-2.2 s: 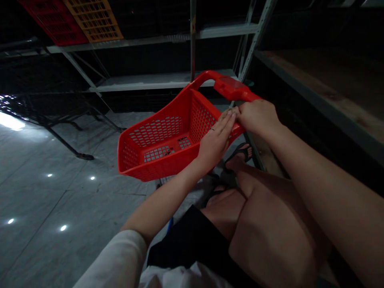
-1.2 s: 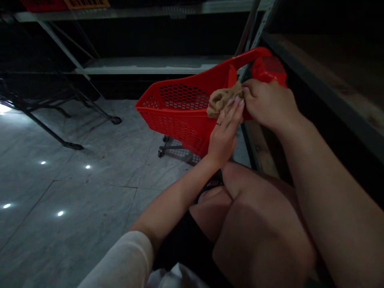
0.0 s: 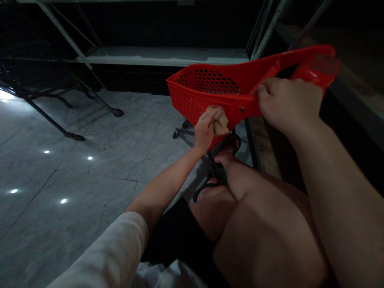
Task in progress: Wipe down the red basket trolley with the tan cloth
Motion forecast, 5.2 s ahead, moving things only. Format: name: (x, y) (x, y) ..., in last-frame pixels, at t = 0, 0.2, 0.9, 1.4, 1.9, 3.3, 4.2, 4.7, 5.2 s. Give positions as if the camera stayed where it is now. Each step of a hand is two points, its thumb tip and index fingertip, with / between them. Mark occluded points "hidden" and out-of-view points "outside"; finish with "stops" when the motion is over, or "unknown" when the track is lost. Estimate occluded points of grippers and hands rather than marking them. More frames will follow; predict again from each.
red basket trolley: (225, 98) (229, 96) (230, 93) (229, 97) (225, 98) (233, 98) (260, 117) (261, 121) (244, 115)
tan cloth: (218, 122) (214, 85) (224, 91) (220, 137) (210, 146) (218, 120) (210, 131) (228, 152) (251, 126)
left hand: (207, 119)/(215, 109) (205, 100)/(209, 83) (218, 114)/(232, 97) (215, 149)/(222, 144) (209, 153)/(216, 149) (216, 129)/(226, 117) (208, 144)/(212, 134) (218, 148)/(222, 142) (245, 144)/(262, 134)
right hand: (258, 83)/(257, 92) (257, 89)/(260, 95) (259, 90)/(261, 95) (282, 89)/(282, 91) (272, 89)/(272, 93) (281, 97)/(284, 97) (278, 128)/(281, 130) (274, 131)/(273, 137) (272, 132)/(270, 138)

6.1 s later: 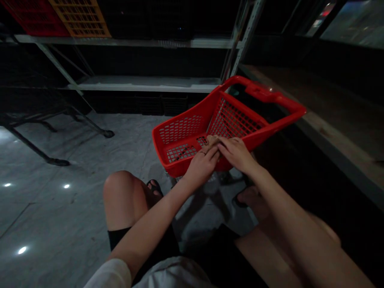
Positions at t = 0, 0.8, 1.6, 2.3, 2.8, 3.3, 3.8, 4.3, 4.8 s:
red basket trolley: (213, 130) (216, 136) (222, 134) (228, 132) (226, 133) (223, 140) (229, 148) (231, 151) (228, 154)
tan cloth: (211, 143) (233, 142) (235, 138) (237, 145) (245, 166) (254, 189) (250, 172) (247, 159) (240, 151)
left hand: (214, 161)/(220, 152) (196, 171)/(194, 167) (199, 169)/(191, 166) (195, 165)/(189, 160) (204, 178)/(197, 173) (206, 170)/(199, 169) (217, 185)/(205, 180) (218, 176)/(207, 169) (218, 191)/(210, 177)
right hand: (220, 145)/(216, 140) (239, 145)/(230, 140) (238, 141)/(229, 140) (241, 158)/(232, 156) unknown

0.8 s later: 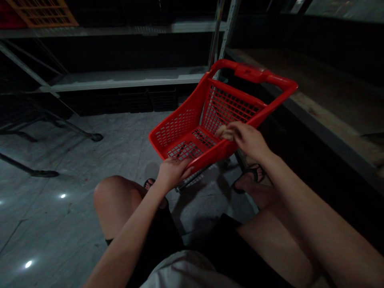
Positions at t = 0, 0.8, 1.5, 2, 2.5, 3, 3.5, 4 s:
red basket trolley: (207, 128) (214, 125) (220, 123) (218, 124) (215, 132) (221, 139) (224, 142) (220, 145)
tan cloth: (225, 132) (227, 128) (230, 135) (239, 156) (249, 177) (244, 160) (240, 147) (233, 140)
left hand: (190, 167)/(188, 162) (193, 164)/(185, 162) (189, 160)/(183, 155) (199, 172)/(192, 168) (200, 165)/(193, 164) (212, 178)/(200, 174) (213, 168)/(202, 163) (214, 184)/(205, 171)
right hand: (231, 135)/(222, 130) (230, 131)/(221, 131) (234, 148)/(225, 146) unknown

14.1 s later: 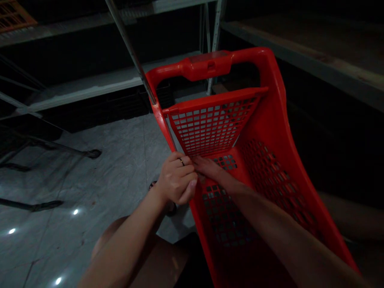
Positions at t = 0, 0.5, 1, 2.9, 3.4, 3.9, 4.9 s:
red basket trolley: (234, 164) (235, 168) (235, 174) (211, 150) (212, 153) (212, 152) (215, 151)
tan cloth: hidden hidden (231, 179) hidden hidden hidden (203, 188)
left hand: (195, 179)/(193, 186) (199, 179)/(194, 187) (196, 168)/(190, 177) (182, 162)/(175, 169) (195, 177)/(187, 183) (198, 175)/(190, 182) (194, 172)/(187, 179)

